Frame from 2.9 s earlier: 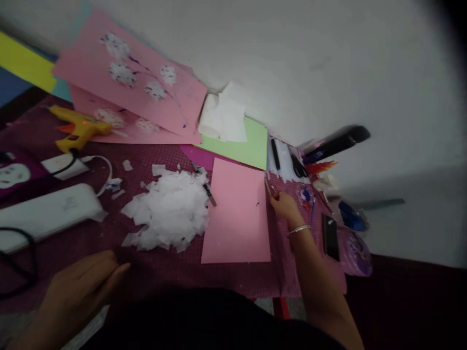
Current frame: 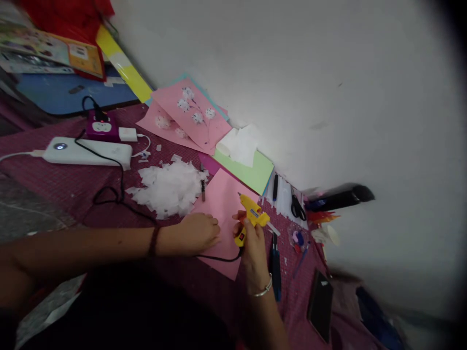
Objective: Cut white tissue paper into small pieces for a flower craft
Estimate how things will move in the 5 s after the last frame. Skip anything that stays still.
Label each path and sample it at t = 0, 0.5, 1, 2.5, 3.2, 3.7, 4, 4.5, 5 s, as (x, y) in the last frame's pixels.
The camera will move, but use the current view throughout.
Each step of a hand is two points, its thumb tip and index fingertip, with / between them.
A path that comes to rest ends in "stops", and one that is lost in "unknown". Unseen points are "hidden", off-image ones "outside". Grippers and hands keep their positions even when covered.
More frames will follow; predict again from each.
yellow hot glue gun: (250, 214) (238, 191) (239, 196) hidden (277, 223) (277, 223) (281, 224) (281, 226) (261, 220)
left hand: (217, 240)/(213, 241) (205, 238)/(207, 239) (205, 223)/(207, 228) (206, 221)/(207, 225) (220, 215)/(221, 218) (176, 243)/(179, 256) (226, 214)/(227, 220) (224, 229)/(220, 233) (203, 247)/(200, 253)
right hand: (244, 216)/(239, 212) (235, 193)/(232, 208) (236, 200)/(238, 217) unknown

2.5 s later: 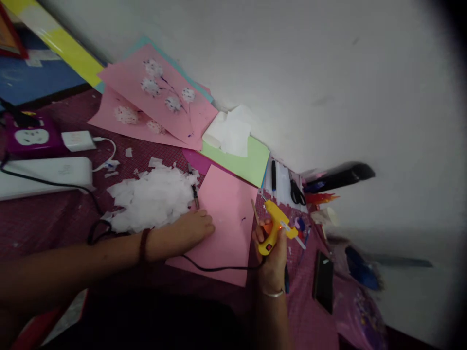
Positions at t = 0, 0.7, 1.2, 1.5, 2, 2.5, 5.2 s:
yellow hot glue gun: hidden (281, 225) (282, 226) (285, 226) (283, 227) (265, 224) (260, 214)
left hand: (206, 230)/(208, 234) (220, 221)/(221, 223) (174, 280)/(181, 298) (227, 222)/(229, 227) (227, 235)/(223, 240) (207, 263)/(205, 270) (203, 249)/(209, 258)

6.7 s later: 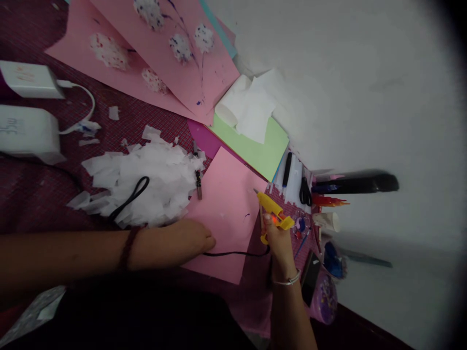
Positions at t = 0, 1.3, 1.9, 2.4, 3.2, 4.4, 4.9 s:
yellow hot glue gun: (272, 211) (272, 216) (272, 215) (271, 215) (273, 213) (270, 227) (274, 230)
right hand: (265, 212)/(265, 221) (267, 218)/(264, 224) (265, 219)/(264, 223) (265, 217)/(264, 223) (274, 211)/(272, 223) (276, 239)/(255, 223) (257, 228)/(251, 226)

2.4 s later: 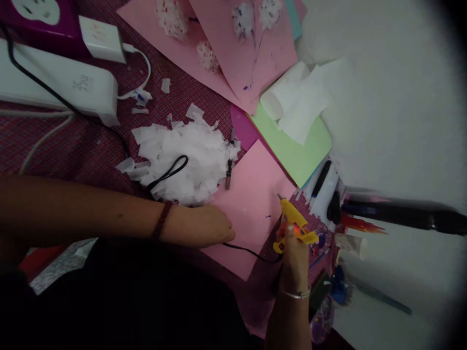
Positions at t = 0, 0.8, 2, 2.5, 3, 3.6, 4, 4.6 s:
yellow hot glue gun: (294, 223) (303, 222) (318, 240) (311, 242) (281, 237) (300, 242) (289, 221) (265, 184)
right hand: (287, 223)/(283, 228) (307, 221)/(298, 232) (328, 257)/(295, 230) (291, 235)/(284, 231) (264, 237)/(260, 230) (294, 266)/(272, 222) (271, 247)/(255, 214) (296, 187)/(300, 184)

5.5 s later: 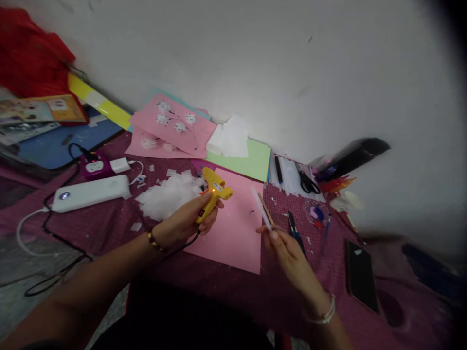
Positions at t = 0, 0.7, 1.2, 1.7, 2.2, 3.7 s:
yellow hot glue gun: (214, 189) (208, 191) (225, 212) (225, 221) (219, 205) (257, 204)
translucent glue stick: (262, 211) (243, 221) (245, 238) (245, 242) (240, 227) (298, 268)
left hand: (212, 191)/(222, 206) (208, 196)/(216, 211) (221, 225)/(213, 237) (224, 240)/(212, 253) (226, 221)/(215, 239) (264, 214)/(265, 224)
right hand: (270, 231)/(261, 235) (255, 235)/(245, 239) (248, 241)/(241, 250) (240, 241)/(236, 253) (240, 229)/(239, 245) (274, 229)/(271, 235)

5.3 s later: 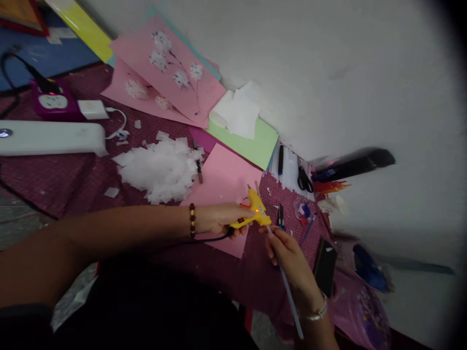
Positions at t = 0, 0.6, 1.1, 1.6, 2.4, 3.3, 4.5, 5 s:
yellow hot glue gun: (255, 209) (187, 146) (148, 116) (119, 94) (110, 93) stops
thin wooden stick: (258, 189) (258, 189) (258, 189) (258, 189) (259, 194) (320, 198) hidden hidden
translucent glue stick: (287, 285) (209, 180) hidden hidden hidden hidden hidden hidden
black pen: (199, 169) (199, 169) (199, 169) (199, 169) (199, 169) (290, 155) (247, 178) (248, 171)
left hand: (258, 216)/(255, 224) (180, 180)/(165, 188) unknown
right hand: (266, 231)/(260, 234) (210, 182)/(206, 200) (259, 204)/(248, 200) (255, 212)/(245, 208) (266, 204)/(262, 205) (314, 208)/(315, 203) (269, 190)/(266, 191) (250, 176)/(253, 172)

